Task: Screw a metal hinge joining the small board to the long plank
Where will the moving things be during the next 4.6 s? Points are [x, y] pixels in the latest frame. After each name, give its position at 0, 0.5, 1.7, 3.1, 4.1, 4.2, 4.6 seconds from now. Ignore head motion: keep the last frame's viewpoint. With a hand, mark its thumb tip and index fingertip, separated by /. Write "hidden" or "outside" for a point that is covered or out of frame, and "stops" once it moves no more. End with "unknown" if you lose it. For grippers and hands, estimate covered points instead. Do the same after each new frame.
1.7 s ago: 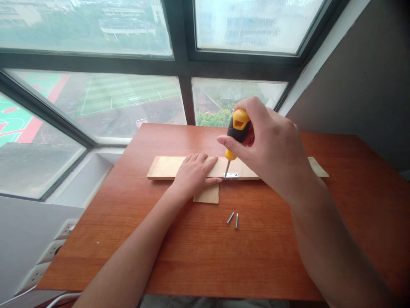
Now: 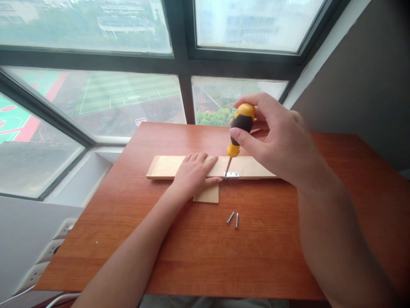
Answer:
yellow and black screwdriver: [236, 140] [242, 139] [241, 139] [259, 156] [264, 164] [264, 167] [263, 170]
small square wooden board: [207, 192] [207, 192] [207, 192] [210, 189] [231, 193] stops
left hand: [223, 179]/[217, 160] [223, 180]/[218, 159] [223, 180]/[217, 159] [208, 195]/[209, 188] [224, 207]/[232, 199] [226, 206]/[227, 207] [231, 220]/[230, 223]
right hand: [237, 132]/[234, 109] [241, 130]/[240, 108] [239, 130]/[241, 107] [277, 149]/[277, 152] [256, 170]/[259, 172] [253, 172]/[260, 176] [249, 174]/[252, 177]

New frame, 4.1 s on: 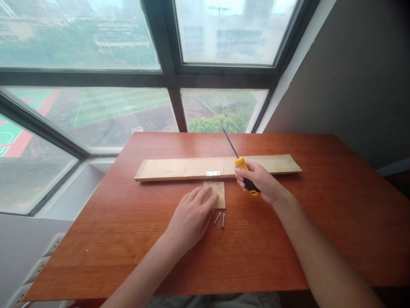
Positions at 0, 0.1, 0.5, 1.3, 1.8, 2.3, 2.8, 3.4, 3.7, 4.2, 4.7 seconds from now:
yellow and black screwdriver: [242, 166] [243, 169] [243, 172] [243, 173] [243, 173] [247, 167] [236, 173] [235, 175] [235, 174] [236, 174] [241, 171]
silver screw: [224, 221] [224, 221] [224, 221] [230, 218] [229, 208] [227, 197] [223, 189] [219, 179] [217, 174] [217, 174] [224, 172]
left hand: [210, 208]/[218, 201] [211, 208]/[213, 209] [217, 221]/[217, 224] [225, 220]/[226, 226] [228, 229]/[233, 233] [225, 200]/[228, 200] [226, 178]/[225, 179] [227, 183]/[225, 186] [220, 177]/[220, 177] [220, 177]/[218, 178] [214, 204]/[207, 186]
right hand: [235, 172]/[239, 173] [232, 174]/[240, 177] [230, 176]/[234, 179] [229, 176]/[233, 178] [229, 176]/[234, 179] [234, 167]/[235, 170] [221, 178]/[224, 176] [220, 182]/[222, 179] [220, 177]/[222, 176] [218, 179]/[222, 177] [225, 174]/[228, 173]

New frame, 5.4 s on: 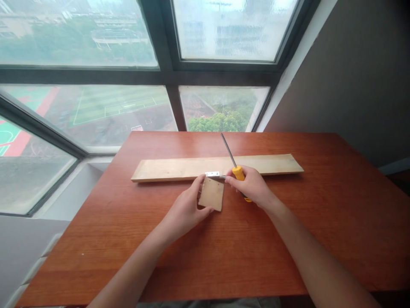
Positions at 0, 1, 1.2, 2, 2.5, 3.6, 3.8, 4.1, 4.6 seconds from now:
yellow and black screwdriver: [238, 173] [232, 177] [232, 177] [233, 175] [236, 175] [223, 173] [221, 172] [221, 172] [223, 164]
left hand: [213, 209]/[207, 176] [207, 197]/[205, 190] [207, 197]/[205, 190] [206, 192]/[204, 187] stops
right hand: [227, 179]/[228, 179] [229, 181]/[234, 184] [227, 180]/[231, 184] [227, 179]/[228, 181] [230, 178]/[228, 179] [219, 177]/[224, 182] [216, 178]/[226, 181] [215, 178]/[226, 181] [214, 170]/[216, 167]

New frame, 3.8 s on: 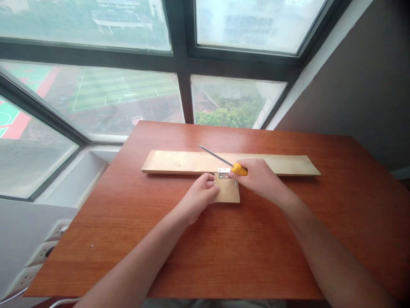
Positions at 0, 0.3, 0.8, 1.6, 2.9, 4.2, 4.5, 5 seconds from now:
yellow and black screwdriver: [238, 169] [237, 169] [241, 160] [221, 167] [227, 166] [233, 148] [246, 131] [278, 138]
right hand: [231, 174]/[242, 179] [230, 174]/[242, 178] [231, 166]/[233, 164] [224, 172]/[222, 173] [225, 171]/[229, 173] [238, 161]/[227, 147] [261, 143]/[247, 125] [276, 126]/[285, 121]

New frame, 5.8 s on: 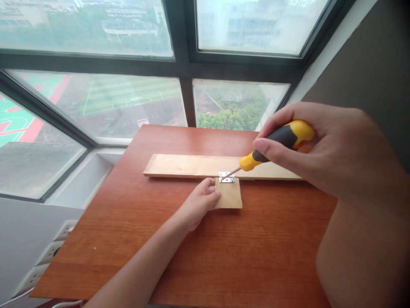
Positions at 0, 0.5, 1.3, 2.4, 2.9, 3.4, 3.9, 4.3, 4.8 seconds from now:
yellow and black screwdriver: [259, 156] [259, 155] [257, 165] [240, 144] [242, 147] [243, 144] [240, 144] stops
right hand: [257, 144]/[263, 139] [256, 146]/[262, 141] [263, 167]/[257, 163] [228, 130]/[239, 120] [245, 146]/[234, 117] [235, 135]/[237, 114] [235, 137]/[229, 112] [236, 138]/[232, 110] [243, 137]/[225, 110]

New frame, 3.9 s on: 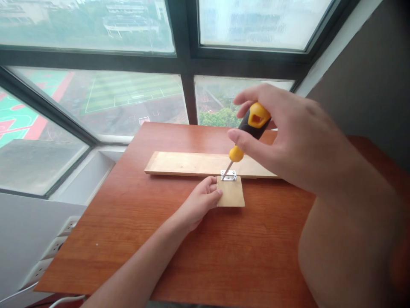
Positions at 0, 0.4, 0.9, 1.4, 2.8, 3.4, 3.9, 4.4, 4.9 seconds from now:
right hand: [238, 135]/[232, 108] [239, 136]/[235, 106] [247, 135]/[227, 106] [243, 138]/[230, 104] [236, 128]/[235, 114] [243, 139]/[226, 114] [242, 135]/[235, 117] [235, 136]/[233, 117] [234, 134]/[231, 118]

